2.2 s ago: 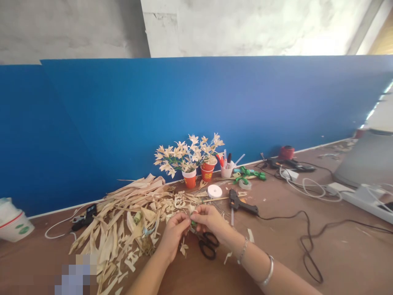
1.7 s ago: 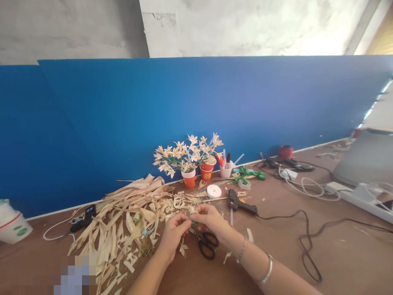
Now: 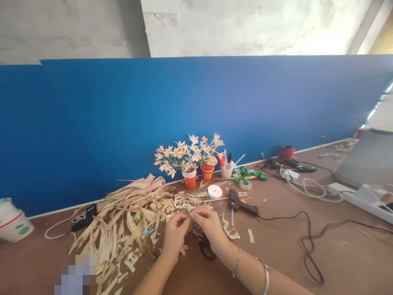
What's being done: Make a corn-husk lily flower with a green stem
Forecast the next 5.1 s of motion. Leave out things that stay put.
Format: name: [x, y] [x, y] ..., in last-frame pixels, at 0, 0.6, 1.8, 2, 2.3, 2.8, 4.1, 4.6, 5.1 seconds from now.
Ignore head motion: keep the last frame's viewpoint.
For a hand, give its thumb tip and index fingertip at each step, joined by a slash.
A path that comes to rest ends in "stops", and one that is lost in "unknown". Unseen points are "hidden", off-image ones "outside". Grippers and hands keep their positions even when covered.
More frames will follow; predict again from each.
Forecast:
green ribbon: hidden hidden [191, 223] [192, 227] [192, 230] [193, 228] [191, 228] stops
left hand: [192, 216]/[191, 223] [193, 218]/[193, 221] [185, 213]/[183, 215] [187, 216]/[185, 217] [189, 218]/[186, 221] [193, 220]/[190, 213] [190, 217]/[191, 219] [189, 216]/[189, 218] [189, 217]/[191, 209]
right hand: [190, 213]/[191, 218] [194, 214]/[196, 219] [200, 203]/[199, 208] [205, 206]/[204, 215] [200, 217]/[192, 210] [197, 217]/[193, 216] [196, 209]/[193, 209] [196, 219]/[192, 216] [193, 217]/[193, 221]

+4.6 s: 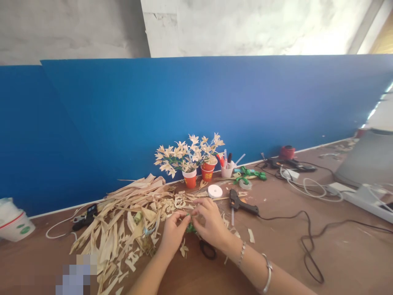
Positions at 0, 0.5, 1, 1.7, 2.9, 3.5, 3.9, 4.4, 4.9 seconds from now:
left hand: [190, 216]/[190, 218] [189, 217]/[191, 209] [189, 217]/[190, 219] [189, 217]/[190, 218] [191, 217]/[190, 223] [188, 217]/[190, 218] [189, 218]/[192, 217] [189, 218]/[191, 223] [188, 216]/[190, 219]
right hand: [196, 218]/[192, 215] [193, 217]/[194, 220] [194, 221]/[193, 217] [198, 221]/[194, 220] [196, 223]/[193, 217] [197, 217]/[195, 218] [193, 224]/[196, 226] [193, 222]/[195, 224] [197, 220]/[194, 219]

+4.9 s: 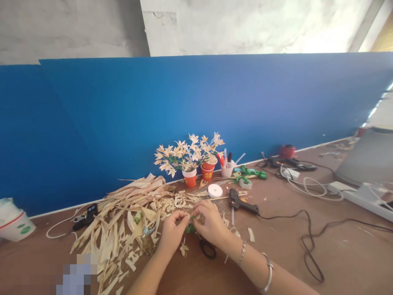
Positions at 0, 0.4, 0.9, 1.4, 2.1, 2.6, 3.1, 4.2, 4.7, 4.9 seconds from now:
corn-husk flower on a stem: [192, 218] [192, 219] [193, 221] [192, 218] [193, 216] [193, 225] [192, 220] [195, 227] [196, 230] [195, 230]
left hand: [188, 216]/[190, 219] [189, 220]/[192, 216] [191, 219]/[192, 223] [189, 218]/[190, 219] [189, 215]/[190, 216] [191, 218]/[190, 222] [190, 216]/[189, 222] [192, 217]/[192, 224] [192, 218]/[188, 227] [191, 219]/[187, 226]
right hand: [197, 220]/[194, 219] [195, 223]/[196, 224] [194, 227]/[194, 225] [197, 217]/[195, 218] [196, 216]/[195, 217] [195, 225]/[195, 225] [194, 221]/[194, 222] [192, 225]/[195, 227] [192, 228]/[195, 231] [190, 227]/[192, 226]

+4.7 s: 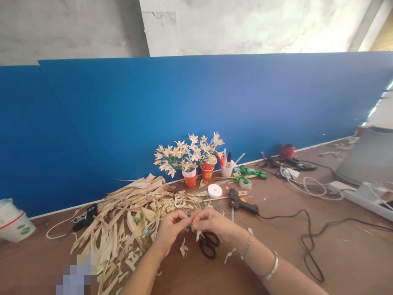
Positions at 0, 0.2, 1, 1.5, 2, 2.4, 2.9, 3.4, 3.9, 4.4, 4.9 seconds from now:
corn-husk flower on a stem: [196, 230] [195, 230] [194, 228] [193, 228] [194, 236] [193, 232] [188, 226] [186, 225] stops
green ribbon: [189, 227] [188, 227] [188, 224] [188, 224] [194, 230] [195, 222] [193, 220] [193, 226] stops
black hot glue gun: [239, 202] [239, 202] [239, 202] [239, 202] [239, 202] [239, 202] [239, 202] [239, 202] [234, 196] [209, 209] [204, 215]
left hand: [192, 218]/[188, 227] [191, 219]/[187, 226] [188, 218]/[189, 220] [189, 216]/[188, 219] [194, 224]/[191, 229] [196, 224]/[194, 222] [193, 217]/[191, 218] [191, 217]/[190, 217] stops
right hand: [192, 228]/[195, 231] [190, 227]/[192, 227] [191, 222]/[193, 222] [189, 219]/[190, 222] [189, 221]/[187, 220] [192, 213]/[195, 217] [192, 213]/[192, 213] [224, 202]/[220, 199] [242, 200]/[240, 195] [206, 214]/[210, 215] [200, 220]/[208, 222]

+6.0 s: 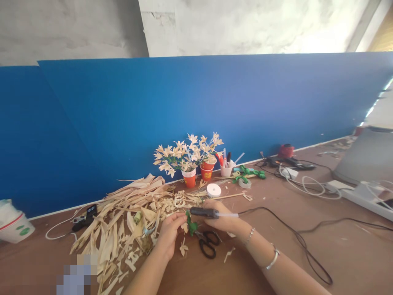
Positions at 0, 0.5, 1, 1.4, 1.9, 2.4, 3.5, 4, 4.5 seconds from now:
corn-husk flower on a stem: [185, 225] [185, 225] [189, 230] [190, 230] [191, 223] [191, 224] [192, 226] [192, 232] [192, 235]
black hot glue gun: [204, 213] [228, 189] [238, 203] stops
left hand: [188, 217]/[187, 216] [188, 216]/[186, 215] [194, 220]/[191, 220] [195, 220]/[194, 222] [190, 220]/[193, 219] [189, 220]/[191, 221] [191, 223]/[192, 225] [195, 223]/[194, 226] [196, 224]/[193, 229]
right hand: [205, 218]/[207, 220] [229, 197]/[228, 190] [212, 209]/[204, 201] [193, 218]/[196, 218] [191, 218]/[194, 220] [189, 218]/[192, 221] [193, 219]/[196, 222] [194, 220]/[196, 221] [192, 218]/[195, 225]

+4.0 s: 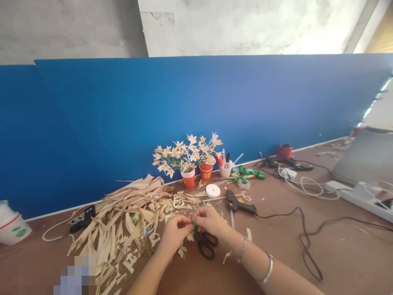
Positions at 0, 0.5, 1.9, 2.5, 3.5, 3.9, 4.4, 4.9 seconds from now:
corn-husk flower on a stem: [191, 233] [191, 236] [185, 226] [182, 222] [179, 219] [182, 220] stops
green ribbon: [196, 231] [196, 226] [188, 220] [187, 217] [182, 213] [184, 212] [184, 211] [182, 210]
black-handled scissors: [205, 243] [205, 243] [204, 244] [206, 232] [207, 222] [200, 224] [197, 225] [194, 223]
left hand: [194, 224]/[193, 226] [195, 224]/[192, 230] [185, 215]/[183, 218] [182, 212]/[180, 209] [179, 211]/[176, 209] [182, 214]/[179, 210] stops
right hand: [193, 220]/[195, 222] [191, 219]/[194, 226] [205, 240]/[204, 237] [214, 239]/[204, 234] [204, 229]/[204, 223] [196, 231]/[196, 224] [194, 232]/[191, 222] [191, 231]/[189, 221]

